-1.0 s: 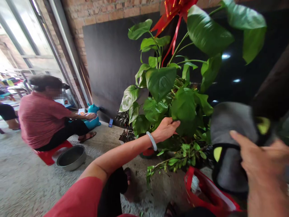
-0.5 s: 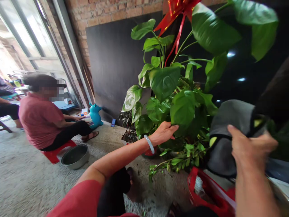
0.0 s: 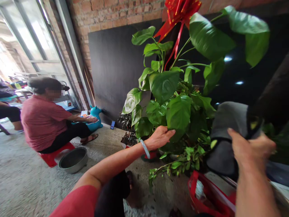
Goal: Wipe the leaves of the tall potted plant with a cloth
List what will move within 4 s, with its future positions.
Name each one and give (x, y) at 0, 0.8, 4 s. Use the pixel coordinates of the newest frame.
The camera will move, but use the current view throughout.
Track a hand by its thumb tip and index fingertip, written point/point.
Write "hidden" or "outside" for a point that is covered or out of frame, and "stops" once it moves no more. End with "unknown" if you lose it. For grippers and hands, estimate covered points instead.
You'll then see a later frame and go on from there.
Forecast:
gray and yellow cloth with black trim: (230, 134) (195, 158) (178, 149)
left hand: (175, 131)/(169, 138) (170, 133)/(166, 141) (159, 142)/(156, 145)
right hand: (227, 130)/(240, 131) (198, 147)/(201, 145) (177, 151)/(182, 151)

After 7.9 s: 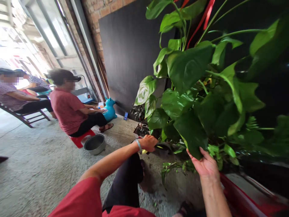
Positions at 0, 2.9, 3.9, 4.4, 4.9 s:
gray and yellow cloth with black trim: (162, 148) (260, 90) (187, 138) (186, 136) (174, 140)
left hand: (154, 149)/(157, 145) (223, 91)/(235, 80) (178, 137)/(184, 132) (175, 139)/(179, 132) (161, 141)/(167, 136)
right hand: (198, 146)/(200, 142) (212, 135)/(219, 135) (230, 144)/(226, 141) (189, 150)/(191, 151) (192, 153)/(195, 150)

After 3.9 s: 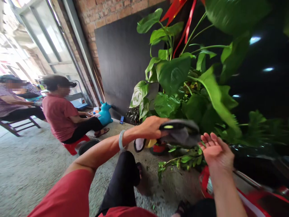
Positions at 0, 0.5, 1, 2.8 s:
gray and yellow cloth with black trim: (175, 133) (174, 132) (165, 136) (166, 146)
left hand: (167, 133)/(173, 128) (165, 135)/(169, 129) (154, 137)/(159, 133) (162, 151)/(163, 146)
right hand: (212, 137)/(210, 135) (180, 146)/(182, 147) (183, 149)/(186, 147) (190, 151)/(194, 149)

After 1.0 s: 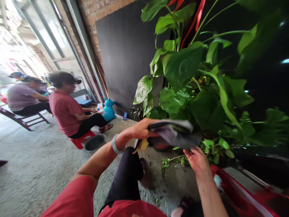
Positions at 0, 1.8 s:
gray and yellow cloth with black trim: (171, 134) (170, 143)
left hand: (159, 135)/(164, 131) (166, 148)/(167, 143)
right hand: (189, 147)/(192, 145) (196, 149)/(201, 147)

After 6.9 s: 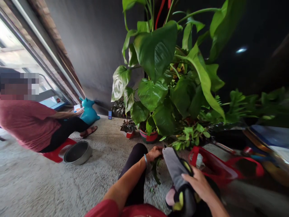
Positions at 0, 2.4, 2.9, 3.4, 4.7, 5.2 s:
gray and yellow cloth with black trim: (180, 180) (195, 185) (189, 184) (191, 183) (178, 170) (188, 165)
left hand: (168, 154)/(166, 153) (174, 151)/(173, 148) (170, 144)/(174, 142) (172, 153)/(174, 152) (174, 164)/(177, 156) (190, 169)/(185, 151)
right hand: (185, 170)/(182, 162) (198, 182)/(202, 179) (192, 180)/(195, 177) (199, 179)/(202, 176) (184, 167)/(185, 158) (183, 172)/(192, 165)

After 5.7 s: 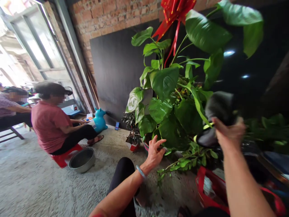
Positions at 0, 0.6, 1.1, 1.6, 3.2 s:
gray and yellow cloth with black trim: (217, 116) (200, 144) (203, 141) (196, 123) (161, 136)
left hand: (163, 150)/(166, 141) (168, 146)/(170, 133) (166, 147)/(165, 134) (165, 147)/(165, 135) (145, 129)/(143, 130)
right hand: (210, 118)/(224, 115) (196, 132)/(199, 127) (197, 130)/(204, 129) (195, 122)/(201, 118) (163, 139)/(167, 133)

